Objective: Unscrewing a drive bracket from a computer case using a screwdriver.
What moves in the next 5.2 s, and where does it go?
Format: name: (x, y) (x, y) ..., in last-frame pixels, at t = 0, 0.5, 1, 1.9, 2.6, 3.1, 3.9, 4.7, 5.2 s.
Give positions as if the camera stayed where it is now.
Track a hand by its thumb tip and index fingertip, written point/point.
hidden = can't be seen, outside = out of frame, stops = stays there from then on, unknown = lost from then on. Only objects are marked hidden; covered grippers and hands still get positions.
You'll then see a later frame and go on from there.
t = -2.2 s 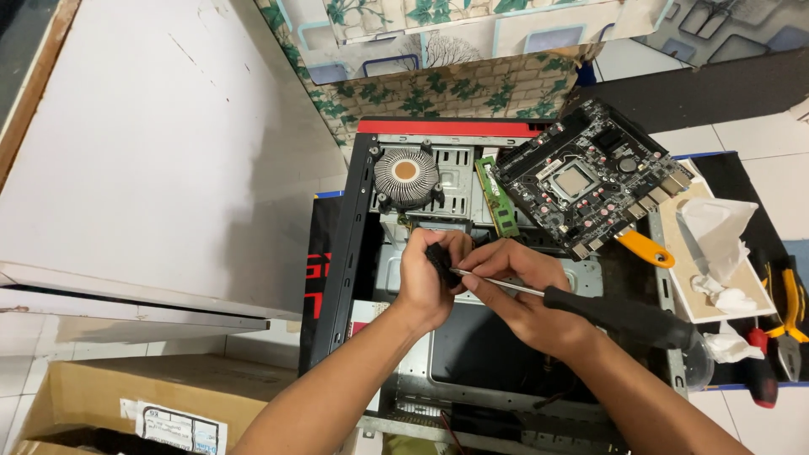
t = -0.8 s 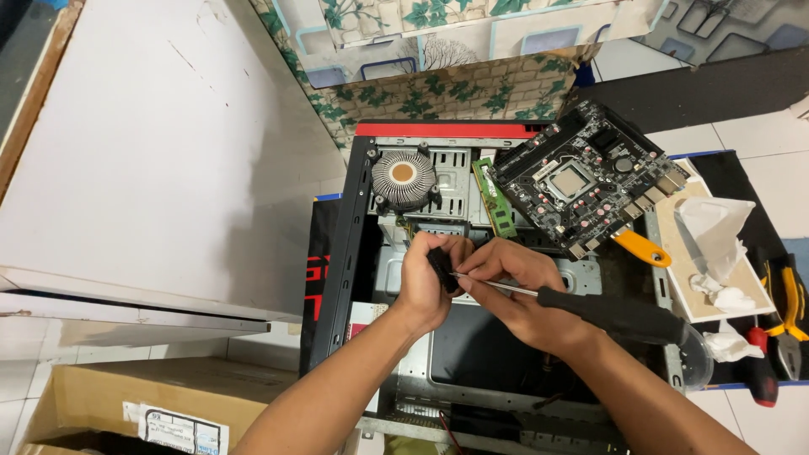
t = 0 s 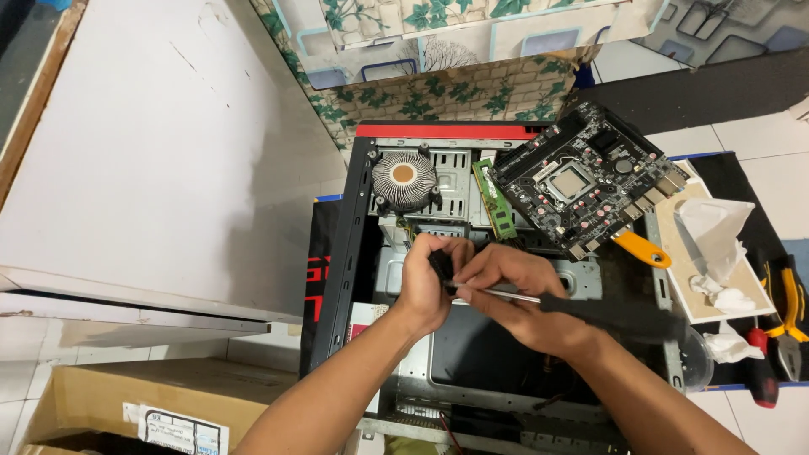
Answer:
right hand: (459, 291)/(473, 291) (466, 282)/(478, 282) (465, 284)/(475, 288) (464, 285)/(477, 289) (468, 288)/(476, 296) (465, 284)/(476, 291) (464, 287)/(475, 294) (467, 289)/(479, 291) (472, 279)/(485, 281)

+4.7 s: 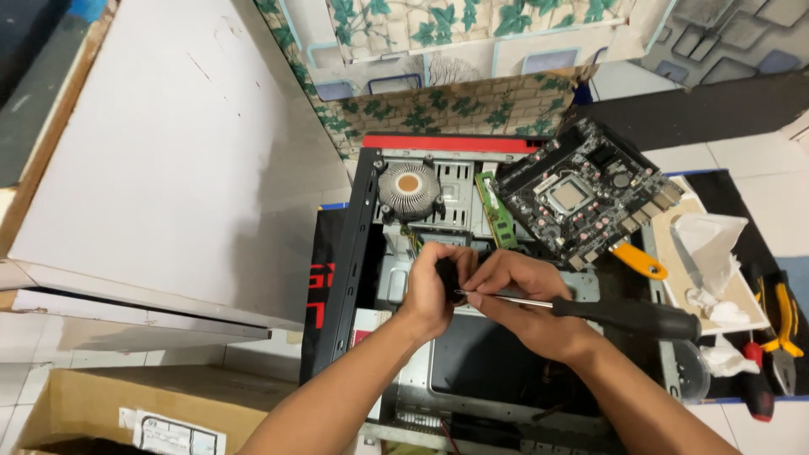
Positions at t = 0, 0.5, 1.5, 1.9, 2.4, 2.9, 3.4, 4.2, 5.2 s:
right hand: (470, 297)/(482, 300) (475, 288)/(487, 289) (473, 297)/(485, 298) (474, 299)/(487, 305) (474, 301)/(485, 304) (472, 301)/(484, 306) (471, 311)/(484, 313) (473, 302)/(486, 305) (470, 312)/(479, 316)

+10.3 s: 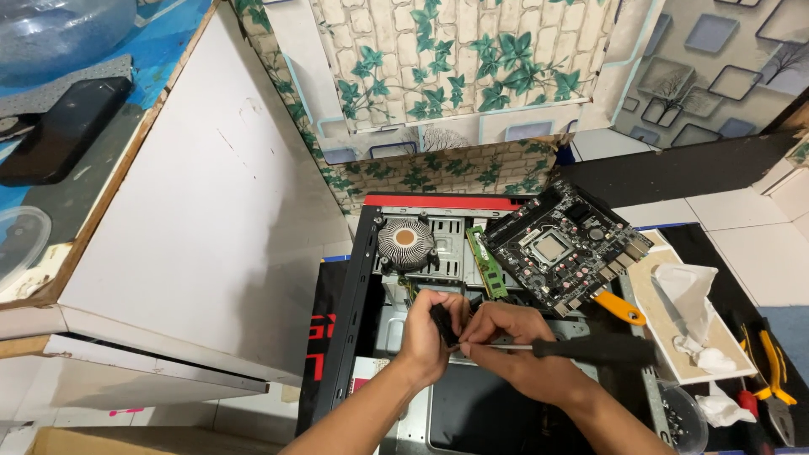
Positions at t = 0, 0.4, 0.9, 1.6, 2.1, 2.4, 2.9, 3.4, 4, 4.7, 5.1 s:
black-handled screwdriver: (559, 349) (579, 345) (586, 346) (566, 365) (567, 363) (565, 363) (567, 362) (564, 366) (565, 365) (565, 369) (572, 364)
black power cable connector: (444, 325) (462, 311) (475, 286) (482, 290) stops
left hand: (440, 294)/(447, 329) (437, 294)/(464, 302) (474, 293)/(482, 292) (480, 300)/(491, 300) (484, 301)/(495, 302) (485, 300)/(493, 306) stops
right hand: (468, 351)/(477, 354) (486, 316)/(491, 315) (504, 300)/(504, 301) (485, 312)/(494, 319) (488, 311)/(492, 315) (487, 311)/(493, 317) (489, 311)/(494, 316) (487, 315)/(493, 322) (492, 310)/(503, 319) (487, 316)/(492, 318) (494, 306)/(506, 317)

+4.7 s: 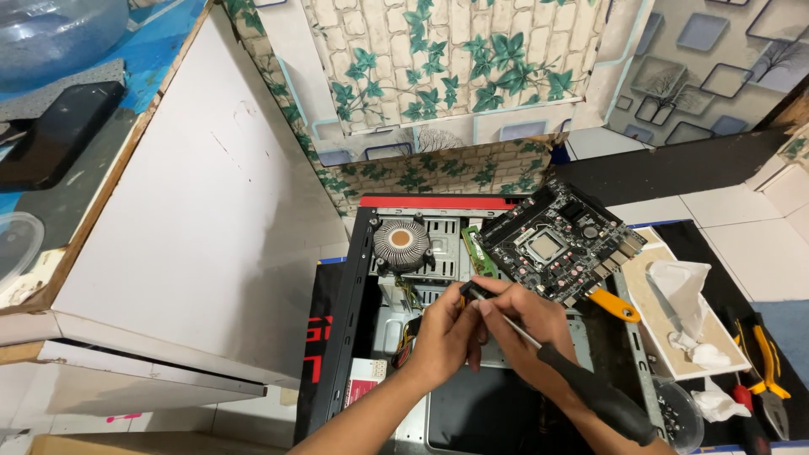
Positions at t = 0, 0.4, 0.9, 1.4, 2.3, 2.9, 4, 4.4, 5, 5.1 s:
right hand: (482, 315)/(487, 317) (489, 305)/(500, 316) (482, 311)/(487, 314) (478, 313)/(488, 318) (479, 312)/(488, 316) (485, 305)/(488, 307) (487, 302)/(496, 307) (479, 311)/(486, 313) (489, 300)/(498, 305) (488, 306)/(495, 313)

